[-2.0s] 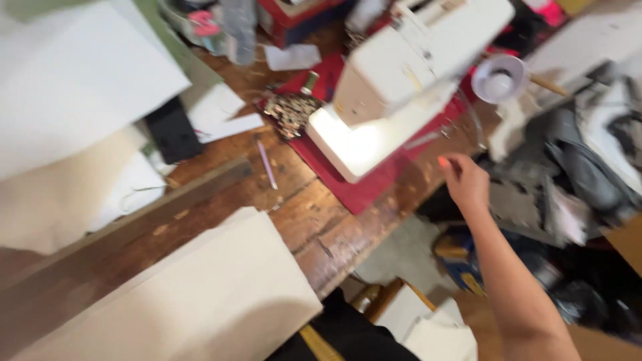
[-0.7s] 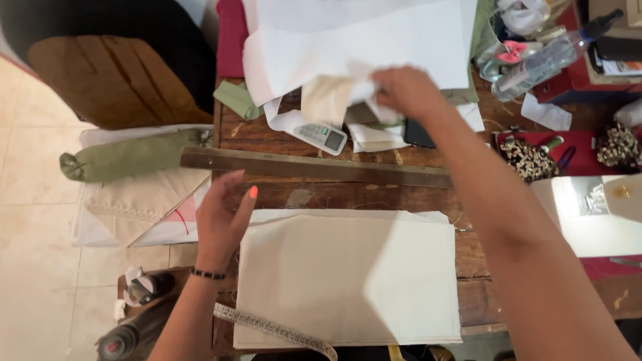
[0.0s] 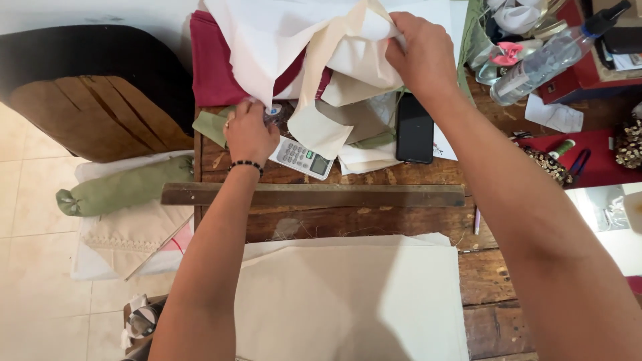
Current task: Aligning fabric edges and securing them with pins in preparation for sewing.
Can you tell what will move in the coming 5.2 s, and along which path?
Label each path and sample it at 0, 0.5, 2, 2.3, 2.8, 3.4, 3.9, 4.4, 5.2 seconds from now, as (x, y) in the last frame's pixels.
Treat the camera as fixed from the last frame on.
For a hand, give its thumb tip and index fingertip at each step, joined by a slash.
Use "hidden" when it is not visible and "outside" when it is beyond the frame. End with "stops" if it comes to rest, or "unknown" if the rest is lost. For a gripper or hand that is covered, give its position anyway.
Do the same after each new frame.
small round clear pin container: (273, 112) (277, 111) (237, 226) (235, 217) (238, 220) (246, 215) stops
clear round lid with white label: hidden hidden (242, 212) (236, 193) (215, 204) (214, 214) stops
large white sheet: (311, 30) (341, 43) (292, 175) stops
cream fabric scrap: (329, 80) (331, 87) (290, 159) stops
red-headed sewing pin: hidden hidden hidden hidden hidden hidden hidden (242, 227) (256, 286)
left hand: (273, 126)/(264, 116) (282, 119)/(259, 102) (235, 219)/(234, 207) (221, 208)/(224, 203) (205, 242)/(185, 223) (247, 276)/(229, 244) (238, 254)/(236, 266) (244, 251)/(242, 259) (249, 259)/(248, 255)
right hand: (394, 44)/(388, 29) (385, 77)/(378, 61) (247, 224)/(244, 220) (248, 224)/(247, 216) (250, 212)/(245, 215) (251, 215)/(252, 213) (246, 221)/(246, 214) (250, 227)/(253, 229) (263, 289)/(254, 274)

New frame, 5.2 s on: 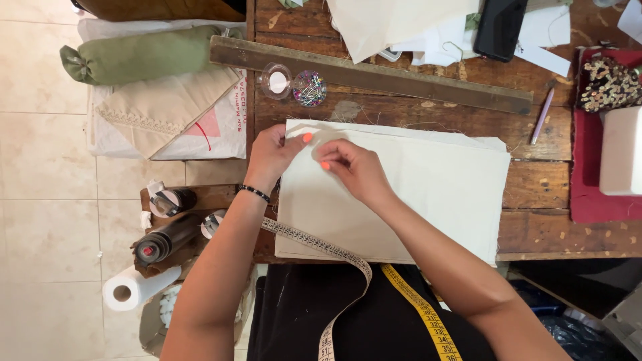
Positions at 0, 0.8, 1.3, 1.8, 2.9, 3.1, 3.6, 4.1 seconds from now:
folded cream fabric piece: (389, 199) (391, 199) (392, 200) (391, 203) (368, 210) (368, 210) (368, 210) (374, 206)
left hand: (307, 137)/(302, 134) (313, 152)/(313, 147) (318, 154)/(316, 146) (293, 148)/(289, 137) (322, 258)/(323, 261) (317, 257)/(323, 265) (286, 315)/(290, 318) (283, 261)/(265, 253)
right hand: (326, 165)/(318, 149) (322, 154)/(334, 140) (322, 157)/(341, 145) (322, 159)/(333, 143) (308, 81)/(304, 85) (304, 85)/(304, 86) (302, 84)/(305, 86) (305, 67)/(308, 70)

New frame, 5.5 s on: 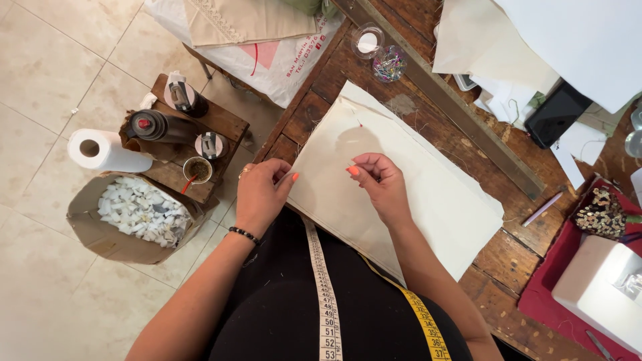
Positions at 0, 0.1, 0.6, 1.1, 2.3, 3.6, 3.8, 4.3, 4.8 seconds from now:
sewing pin: (349, 165) (348, 165) (347, 164) (347, 164) (372, 139) hidden hidden hidden hidden
left hand: (295, 178)/(291, 174) (294, 177)/(290, 172) (292, 176)/(288, 170) (292, 177)/(288, 170) (332, 148)/(342, 133) (340, 152)/(349, 100) (340, 152)/(351, 101) (344, 108)/(351, 85) (363, 93)/(369, 94)
right hand: (352, 170)/(355, 160) (351, 170)/(354, 160) (348, 170)/(351, 159) (349, 169)/(354, 158) (384, 133)/(379, 133) (405, 62)/(401, 65) (417, 53)/(410, 52) (400, 71)/(405, 66) (396, 75)/(402, 58)

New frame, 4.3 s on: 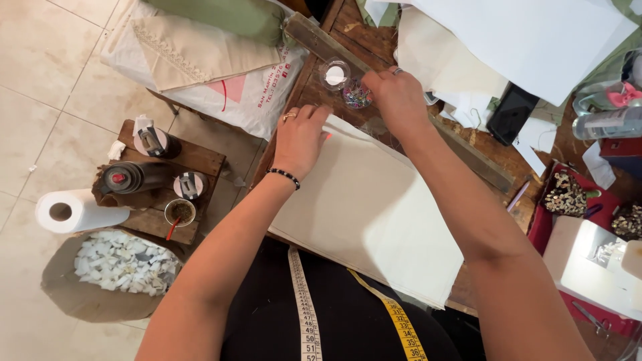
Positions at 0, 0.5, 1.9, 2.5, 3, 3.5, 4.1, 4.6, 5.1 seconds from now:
folded cream fabric piece: (373, 209) (376, 210) hidden (406, 258) (401, 244) (405, 244) (407, 242) (437, 241) (565, 242)
left hand: (323, 137)/(327, 115) (341, 124)/(347, 124) unknown

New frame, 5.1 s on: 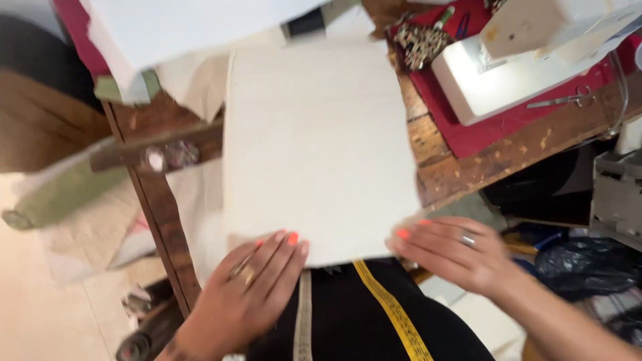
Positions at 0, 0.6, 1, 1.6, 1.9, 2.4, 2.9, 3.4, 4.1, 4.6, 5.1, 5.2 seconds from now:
folded cream fabric piece: (319, 155) (308, 156) (307, 153) (305, 140) (297, 120) (384, 159) (322, 142) (323, 135) (316, 143) (301, 166) stops
left hand: (292, 269)/(305, 248) (299, 255)/(305, 246) (287, 250)/(294, 241) (273, 234)/(278, 229) (300, 205)/(304, 202) (258, 73)/(272, 75) (379, 105)/(384, 100) (351, 237)/(351, 216) (261, 212)/(266, 205) (273, 249)/(263, 227) (305, 260)/(298, 257) (301, 256)/(295, 256)
right hand: (414, 246)/(400, 244) (372, 237)/(361, 236) (377, 231)/(368, 229) (385, 224)/(377, 222) (346, 218)/(345, 193) (491, 172)/(485, 177) (375, 224)/(375, 227) (389, 216)/(390, 207) (295, 273)/(268, 234) (342, 245)/(336, 242) (342, 243)/(344, 239) (345, 241)/(345, 238)

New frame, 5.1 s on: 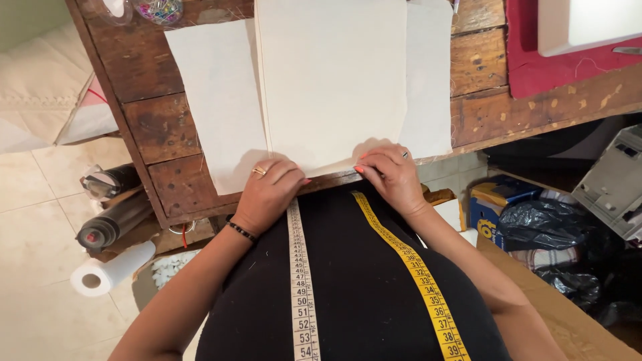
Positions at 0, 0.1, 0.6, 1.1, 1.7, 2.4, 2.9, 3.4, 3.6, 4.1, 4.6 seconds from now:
folded cream fabric piece: (333, 65) (332, 63) (336, 58) (337, 58) (329, 62) (335, 34) outside (334, 50) (332, 57) (334, 52) (334, 59)
left hand: (311, 178)/(303, 174) (308, 174)/(300, 172) (307, 167)/(298, 166) (283, 167)/(283, 167) (288, 170)/(275, 162) (287, 136)/(282, 135) (307, 88)/(309, 71) (292, 158)/(293, 155) (289, 158)/(285, 157) (285, 145)/(271, 151) (377, 194)/(384, 159)
right hand: (356, 167)/(360, 163) (360, 166)/(362, 162) (413, 144)/(402, 139) (412, 163)/(402, 158) (383, 158)/(387, 157) (426, 129)/(419, 127) unknown

